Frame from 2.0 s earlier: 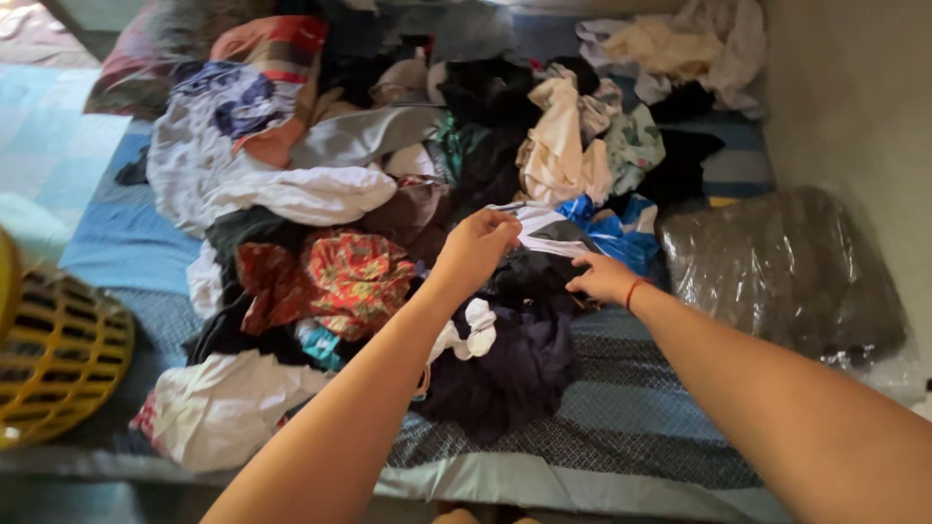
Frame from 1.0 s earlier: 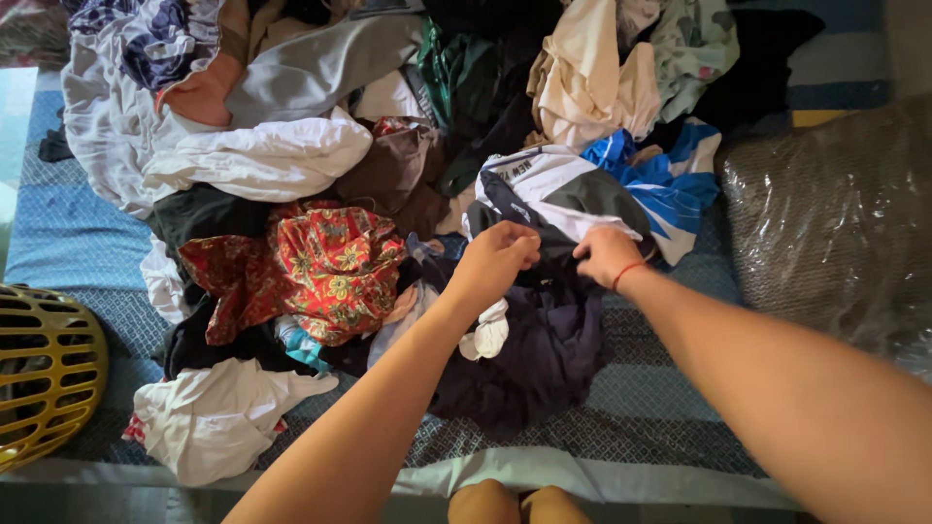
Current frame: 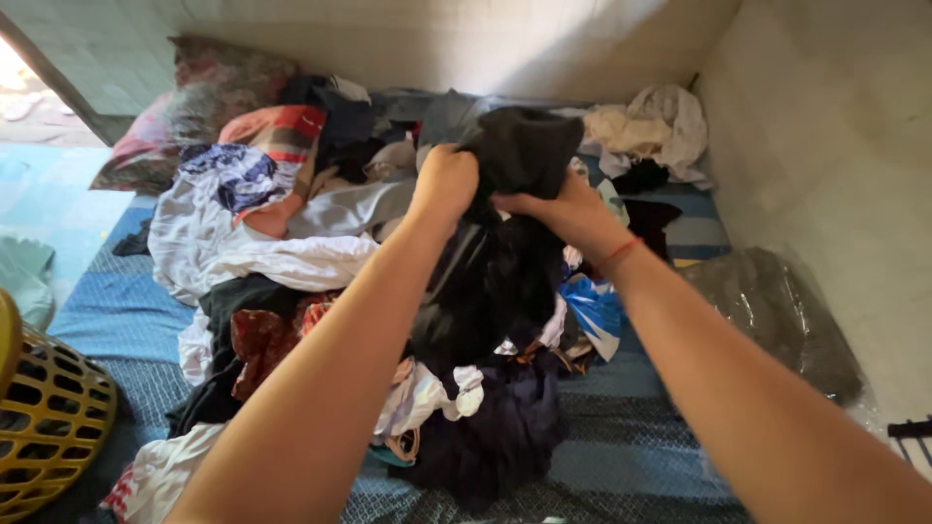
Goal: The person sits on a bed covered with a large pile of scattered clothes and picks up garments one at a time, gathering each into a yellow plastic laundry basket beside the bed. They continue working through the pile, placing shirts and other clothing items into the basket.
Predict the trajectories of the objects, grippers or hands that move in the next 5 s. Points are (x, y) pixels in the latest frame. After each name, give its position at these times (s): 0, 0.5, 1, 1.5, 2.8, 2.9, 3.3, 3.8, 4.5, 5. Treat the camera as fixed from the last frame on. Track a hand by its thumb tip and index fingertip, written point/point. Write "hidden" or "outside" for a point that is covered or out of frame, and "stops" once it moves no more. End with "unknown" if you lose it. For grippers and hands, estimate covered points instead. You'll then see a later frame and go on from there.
black garment: (495, 233) (518, 199) (482, 221) (482, 328) (459, 299) (460, 289) (498, 296) (499, 288) (511, 237) (457, 261)
left hand: (467, 163)/(480, 163) (508, 261)/(495, 209) (446, 86)/(460, 85) (497, 195)/(484, 165) (480, 170)/(470, 155) (464, 207)/(444, 180) (477, 169)/(481, 166) (462, 180)/(457, 172) (488, 217)/(486, 212) (463, 109)/(474, 116)
right hand: (510, 206)/(508, 181) (534, 72)/(519, 70) (498, 222)/(491, 191) (508, 166)/(494, 176) (497, 200)/(489, 189) (529, 191)/(512, 163) (498, 221)/(490, 177) (504, 216)/(501, 196) (509, 112)/(485, 135) (511, 175)/(507, 167)

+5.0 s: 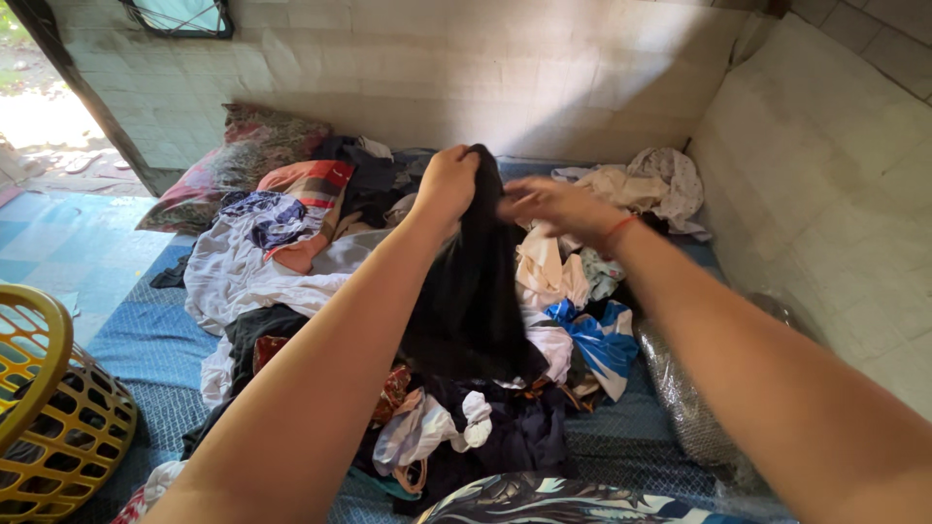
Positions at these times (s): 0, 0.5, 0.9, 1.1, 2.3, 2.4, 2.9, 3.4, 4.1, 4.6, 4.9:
black garment: (469, 277) (456, 260) (528, 276) (529, 268) (483, 280) (495, 287) (522, 291) (487, 279) (535, 320) (499, 247) (511, 250)
left hand: (476, 153)/(486, 161) (444, 126)/(459, 130) (494, 227)/(501, 218) (509, 260)/(513, 241) (466, 179)/(467, 174) (494, 191)/(498, 185) (502, 192)/(501, 205) (482, 159)/(497, 167) (482, 225)/(435, 201) (414, 183)/(408, 176) (514, 249)/(516, 214)
right hand: (517, 207)/(514, 202) (482, 217)/(482, 215) (501, 154)/(482, 161) (493, 150)/(472, 157) (529, 163)/(516, 169) (510, 158)/(502, 168) (519, 152)/(522, 167) (517, 158)/(500, 161) (521, 175)/(497, 212) (589, 147)/(572, 156) (532, 121)/(518, 143)

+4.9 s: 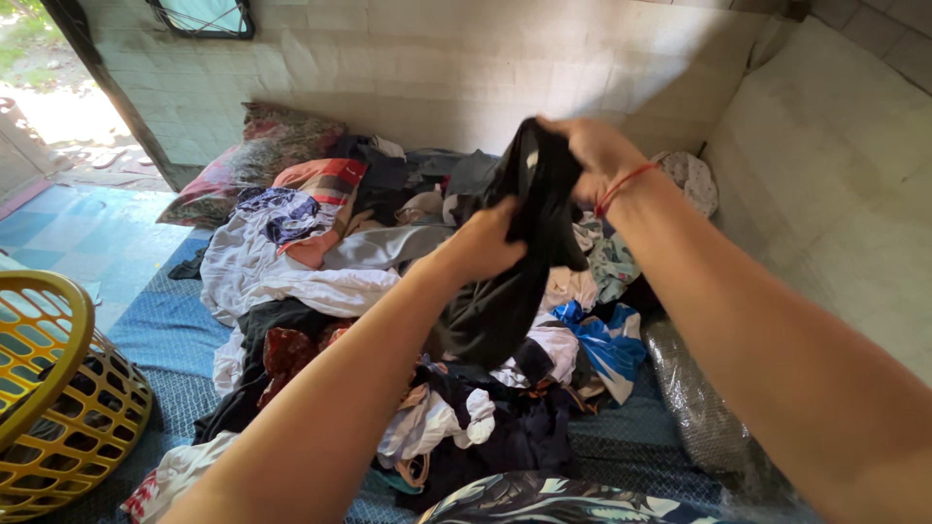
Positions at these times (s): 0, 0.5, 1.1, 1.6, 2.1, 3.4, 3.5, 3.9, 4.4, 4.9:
black garment: (517, 247) (503, 314) (472, 308) (457, 287) (389, 274) (128, 300) (64, 324) (39, 443) stops
left hand: (519, 246)/(522, 212) (487, 167)/(492, 183) (425, 189)/(443, 203) (399, 267)/(358, 239) (348, 243)/(359, 247) (10, 296)/outside outside outside (138, 277)/(94, 232) (334, 266)/(314, 219)
right hand: (540, 121)/(526, 142) (523, 179)/(505, 199) (516, 209)/(497, 215) (446, 163)/(425, 152) (403, 157)/(400, 152) (85, 249)/(90, 238) (43, 258)/(55, 253) outside (210, 267)/(223, 266) (427, 266)/(429, 262)

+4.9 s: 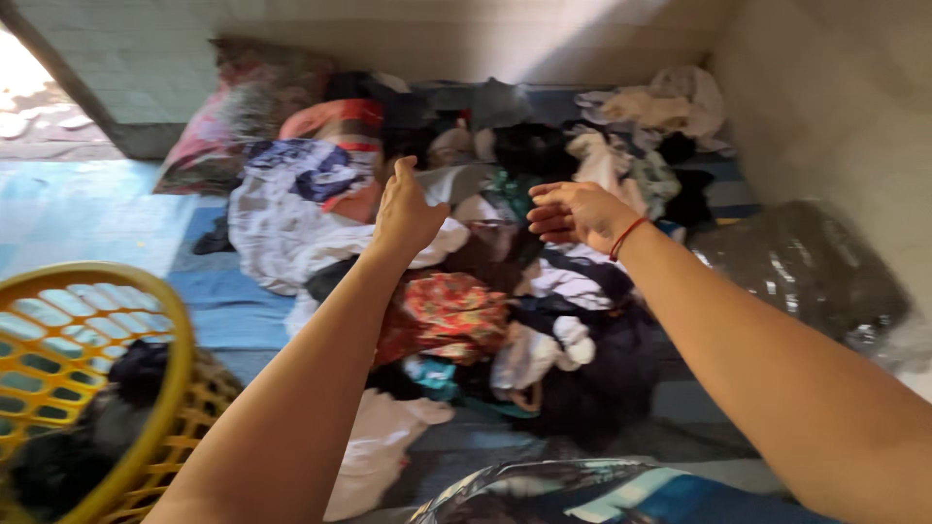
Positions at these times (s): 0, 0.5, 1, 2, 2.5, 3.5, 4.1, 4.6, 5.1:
gray and dark green shirt: (585, 274) (585, 274) (585, 274) (585, 274) (585, 274) (588, 263) (617, 274) (513, 242) (352, 248)
small white cloth: (527, 354) (527, 354) (527, 354) (527, 354) (527, 354) (552, 279) (520, 238) (367, 265) (55, 325)
left hand: (441, 207)/(410, 159) (553, 225)/(531, 175) (558, 246)/(538, 199) (620, 272)/(599, 242) (590, 311)/(569, 290) (530, 261)/(535, 262) (486, 225)/(489, 221) (335, 242)/(326, 239) (85, 329)/(39, 292)
right hand: (544, 196)/(535, 193) (652, 214)/(643, 209) (626, 268)/(618, 262) (646, 285)/(636, 261) (604, 298)/(596, 262) (610, 242)/(608, 236) (614, 217)/(602, 211) (500, 144)/(480, 132) (367, 173)/(349, 162)

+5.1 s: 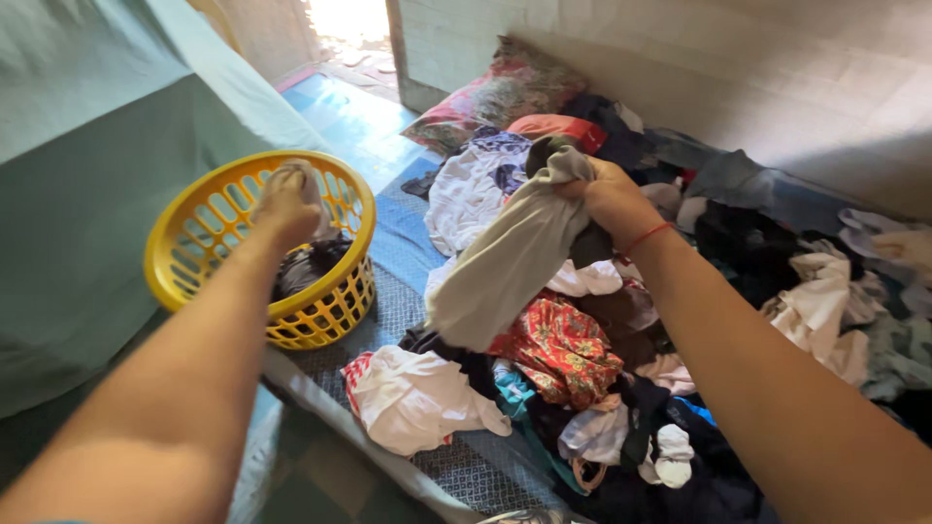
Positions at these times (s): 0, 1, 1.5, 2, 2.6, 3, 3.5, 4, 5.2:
gray and dark green shirt: (510, 247) (608, 286) (711, 310) (697, 275) (702, 292) (720, 306) (720, 309) (756, 317) (685, 269)
small white cloth: (303, 196) (306, 275) stops
left hand: (315, 208)/(307, 172) (618, 178)/(624, 175) (663, 252)/(656, 242) (682, 194)/(687, 200) (694, 187)/(666, 177) (733, 221)/(728, 216) (723, 208)/(719, 206) (742, 255)/(749, 252) (698, 193)/(698, 161)
right hand: (557, 191)/(548, 175) (626, 272)/(620, 277) (720, 212)/(702, 206) (777, 230)/(738, 244) (893, 210)/(859, 211) (767, 263)/(792, 240) (773, 279)/(769, 265) (833, 190)/(786, 201) (811, 167)/(772, 184)

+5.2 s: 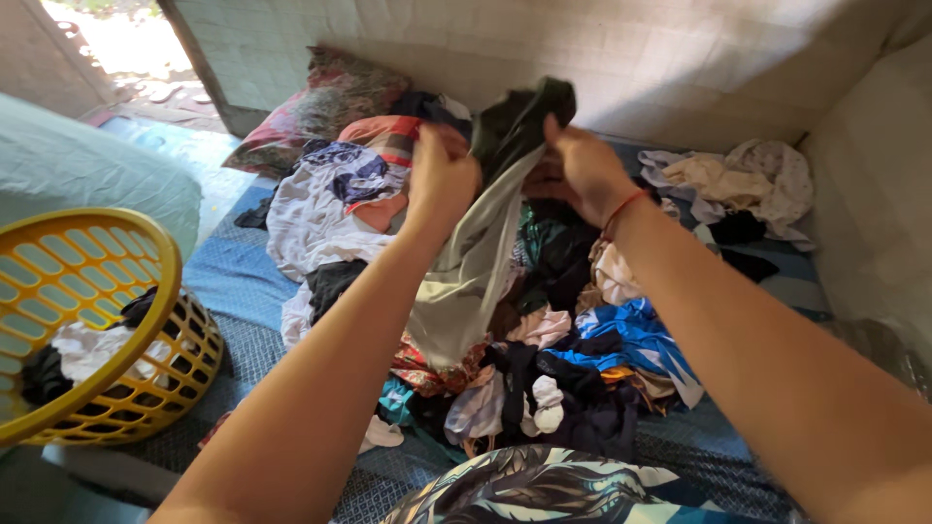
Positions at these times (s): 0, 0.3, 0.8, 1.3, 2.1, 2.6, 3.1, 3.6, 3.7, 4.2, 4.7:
gray and dark green shirt: (478, 233) (528, 261) (524, 201) (534, 217) (479, 274) (509, 245) (508, 285) (495, 277) (493, 270) (470, 261) (466, 228)
left hand: (476, 161)/(468, 132) (510, 211)/(512, 216) (539, 245)/(529, 236) (517, 279)/(509, 269) (495, 156)/(499, 177) (510, 224)/(493, 218) (544, 169)/(545, 161) (437, 187)/(401, 190) (467, 242)/(402, 175) (462, 206)/(480, 201) (400, 177)/(429, 174)
right hand: (547, 119)/(527, 140) (543, 82)/(524, 106) (558, 72)/(533, 89) (594, 53)/(557, 71) (532, 201)/(526, 216) (553, 136)/(541, 142) (522, 217)/(498, 231) (565, 120)/(555, 106) (519, 119)/(505, 105) (573, 178)/(552, 214) (522, 179)/(505, 178)

